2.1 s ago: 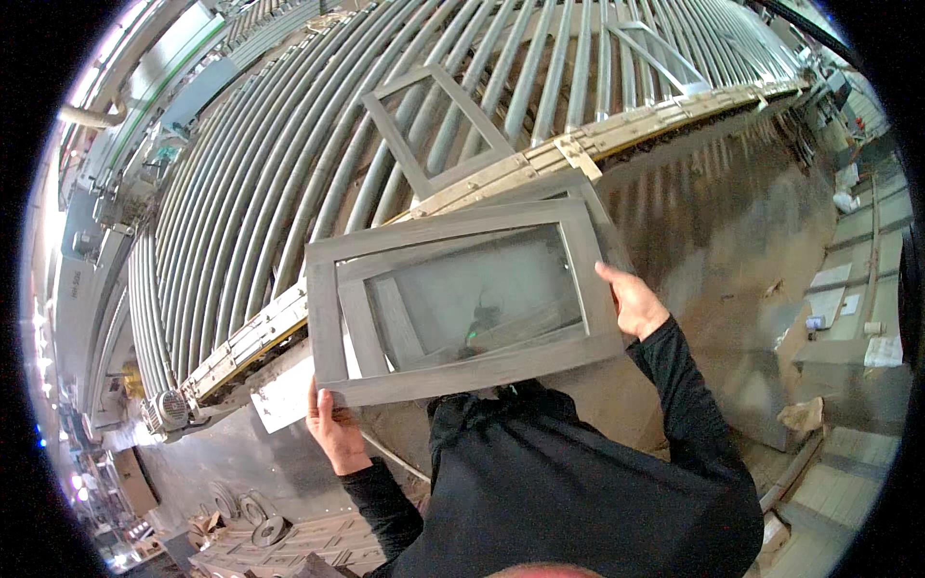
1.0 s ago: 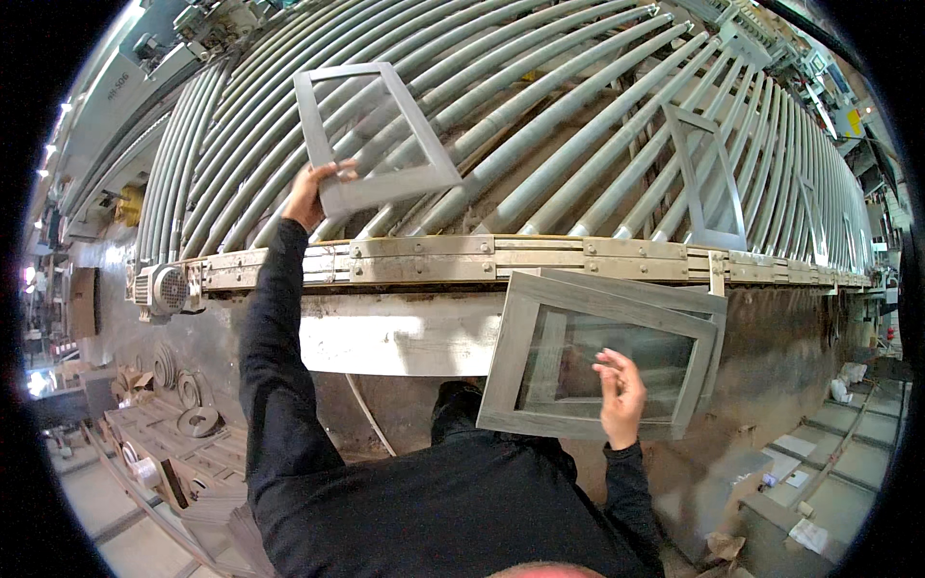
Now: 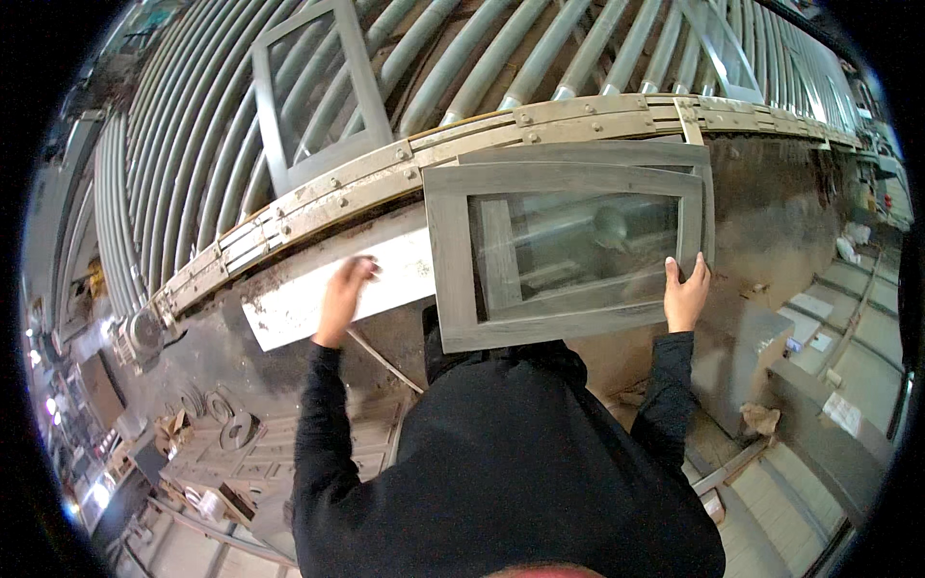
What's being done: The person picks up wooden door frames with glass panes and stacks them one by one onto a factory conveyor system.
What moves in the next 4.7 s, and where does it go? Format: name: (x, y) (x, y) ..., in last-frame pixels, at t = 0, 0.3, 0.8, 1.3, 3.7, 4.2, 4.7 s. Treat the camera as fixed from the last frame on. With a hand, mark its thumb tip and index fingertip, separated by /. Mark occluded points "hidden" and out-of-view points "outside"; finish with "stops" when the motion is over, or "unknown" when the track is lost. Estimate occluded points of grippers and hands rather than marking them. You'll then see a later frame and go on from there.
grey wooden door frame with glass pane: (571, 253) (530, 253) (449, 252) (389, 208) (537, 34) stops
grey wooden door frame with glass pane: hidden (617, 241) (617, 241) (617, 241) (557, 248) (513, 244) (534, 189)
left hand: (363, 261)/(372, 260) (360, 339)/(406, 318) (429, 331)/(415, 310) (288, 386)/(311, 289) (370, 327)/(389, 299) (408, 276)/(401, 245) (279, 393)/(334, 213)
right hand: (671, 261)/(701, 254) (648, 276)/(674, 259) (617, 280)/(636, 251) (582, 210)/(548, 217) (648, 289)/(665, 275) (645, 282)/(670, 250) (632, 224)/(604, 225)

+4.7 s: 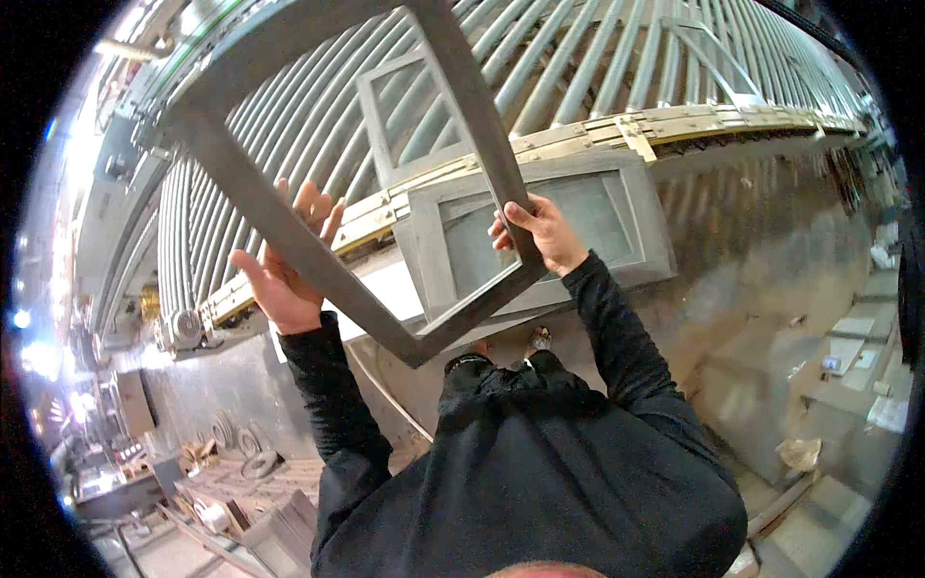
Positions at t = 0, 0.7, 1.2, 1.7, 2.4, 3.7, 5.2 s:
grey wooden door frame with glass pane: (369, 166) (311, 180) (236, 172) (248, 201) (688, 64) stops
grey wooden door frame with glass pane: (538, 236) (538, 236) (538, 236) (538, 236) (562, 247) (500, 230) (382, 160)
left hand: (233, 262)/(285, 195) (345, 281)/(330, 252) (249, 206)/(243, 200) (246, 250)/(248, 257) (387, 294)/(397, 294) (350, 295)/(355, 281) (309, 255)/(308, 226)
right hand: (510, 202)/(500, 215) (398, 189)/(396, 206) (486, 174)/(482, 182) (561, 189)/(555, 198) (642, 227)/(676, 221) (620, 263)/(611, 249) (381, 184)/(380, 178)

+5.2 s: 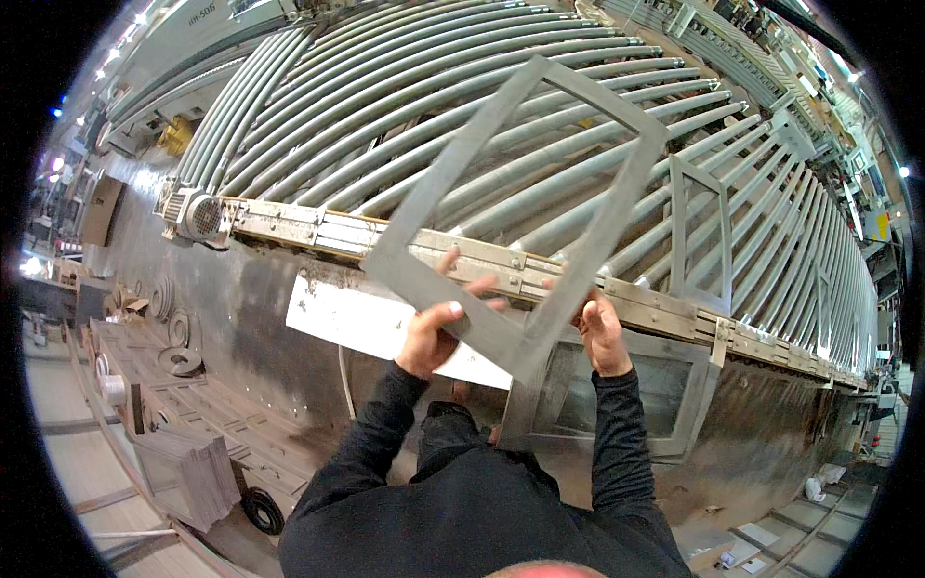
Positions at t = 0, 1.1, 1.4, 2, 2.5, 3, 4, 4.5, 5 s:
grey wooden door frame with glass pane: (523, 210) (775, 289) stops
grey wooden door frame with glass pane: (614, 393) (614, 393) (598, 388) (572, 374) (582, 387) (530, 295) (424, 130) (404, 144) (799, 503)
left hand: (460, 309)/(454, 256) (381, 198)/(379, 217) (451, 334)/(455, 340) (452, 413)/(453, 378) (369, 412)/(412, 353) (468, 350)/(484, 352) (392, 115)/(390, 121) (372, 129)/(346, 135) (384, 166)/(375, 153)
right hand: (592, 309)/(569, 277) (626, 369)/(617, 374) (683, 406)/(711, 406) (634, 426)/(653, 431) (681, 430)/(651, 413) (608, 413)/(596, 385) (654, 413)/(649, 418) (640, 403)/(642, 413) (669, 430)/(689, 429)

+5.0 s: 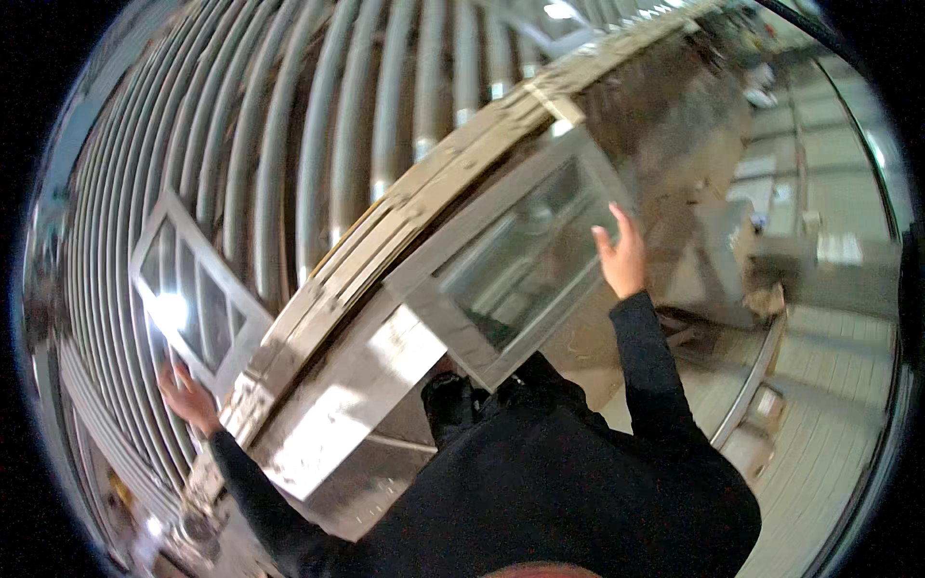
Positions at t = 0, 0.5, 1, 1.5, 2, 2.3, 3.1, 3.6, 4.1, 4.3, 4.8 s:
grey wooden door frame with glass pane: (513, 257) (499, 242) (472, 302) (532, 345) (350, 380) (177, 350) (131, 313) (232, 285) stops
grey wooden door frame with glass pane: hidden hidden (525, 250) (525, 250) (525, 250) (525, 250) (525, 250) (525, 250) (495, 247) (487, 255) (457, 290)
left hand: (179, 366)/(167, 366) (427, 393)/(422, 383) (369, 428)/(363, 412) (358, 492)/(332, 450) (354, 425)/(305, 392) (190, 359)/(179, 336) (140, 344)/(146, 350) (140, 361)/(134, 367) (390, 375)/(388, 368) (438, 385)/(432, 379) (374, 445)/(353, 429)
right hand: (599, 229)/(615, 206) (581, 217)/(612, 194) (568, 289)/(571, 281) (601, 340)/(581, 331) (511, 372)/(513, 368) (534, 302)/(543, 307) (570, 256)/(579, 269) (588, 258)/(601, 234) (597, 231)/(622, 211) (593, 250)/(617, 234) (609, 276)/(587, 278)

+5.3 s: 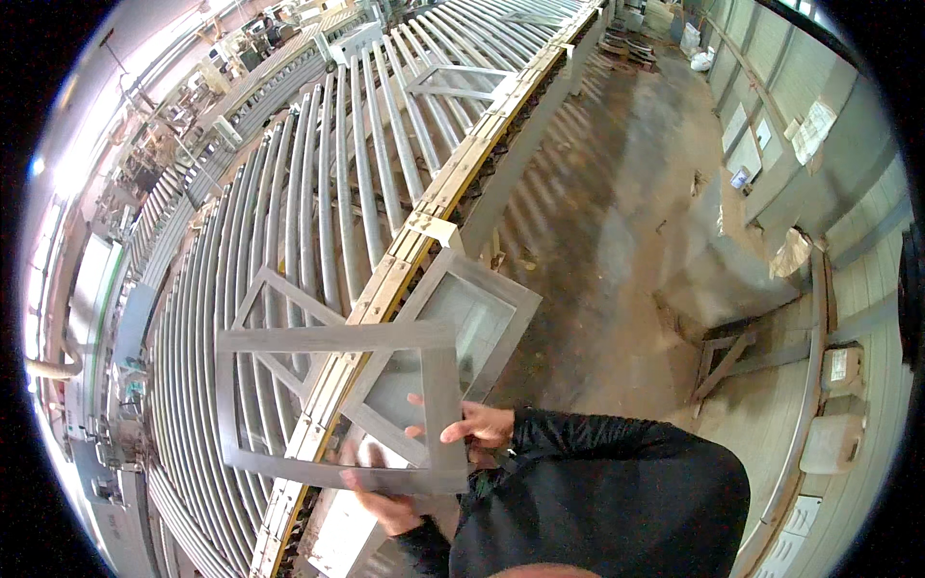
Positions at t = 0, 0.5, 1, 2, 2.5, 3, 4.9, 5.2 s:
grey wooden door frame with glass pane: (344, 407) (290, 428) (217, 434) (423, 133) stops
grey wooden door frame with glass pane: (441, 351) (441, 351) (441, 351) (441, 351) (441, 351) (435, 368) (218, 447) (227, 453)
left hand: (344, 478)/(339, 455) (280, 480)/(281, 467) (209, 462)/(210, 457) (239, 480)/(234, 487) (351, 489)/(360, 487) (415, 476)/(410, 475) (215, 480)/(224, 482) (221, 492)/(232, 500)
right hand: (446, 439)/(415, 402) (438, 435)/(443, 434) (455, 365)/(464, 369) (436, 369)/(444, 367) (462, 327)/(465, 316) (494, 332)/(510, 299) (429, 380)/(437, 359) (426, 375)/(431, 347)

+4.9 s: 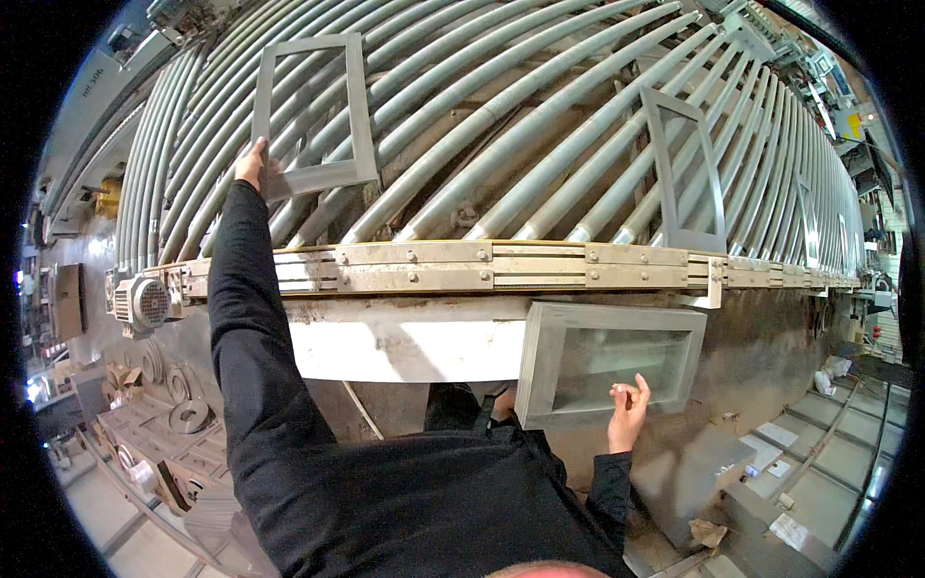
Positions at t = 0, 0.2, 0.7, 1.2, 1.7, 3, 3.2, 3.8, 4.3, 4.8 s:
grey wooden door frame with glass pane: (311, 113) (307, 124) (679, 180) (679, 180) (679, 180) (679, 180) (679, 180) (679, 180) (679, 180) hidden
grey wooden door frame with glass pane: (614, 364) (614, 364) (614, 364) (597, 342) (568, 360) (347, 175) (317, 134) (321, 138) (379, 160) (379, 160)
left hand: (263, 138)/(268, 148) (248, 151)/(249, 167) (270, 190)/(258, 188) (446, 362)/(444, 360) (448, 368)/(448, 359) (305, 230)/(321, 234) (274, 168)/(280, 174) (260, 183)/(240, 189) (359, 269)/(354, 266) (522, 407)/(509, 398)
right hand: (623, 387)/(636, 375) (625, 380)/(644, 365) (641, 384)/(652, 385) (663, 371)/(687, 370) (641, 399)/(643, 398) (645, 387)/(640, 387) (650, 382)/(645, 383) (641, 376)/(639, 378) (643, 378)/(660, 377) (659, 379)/(682, 382)

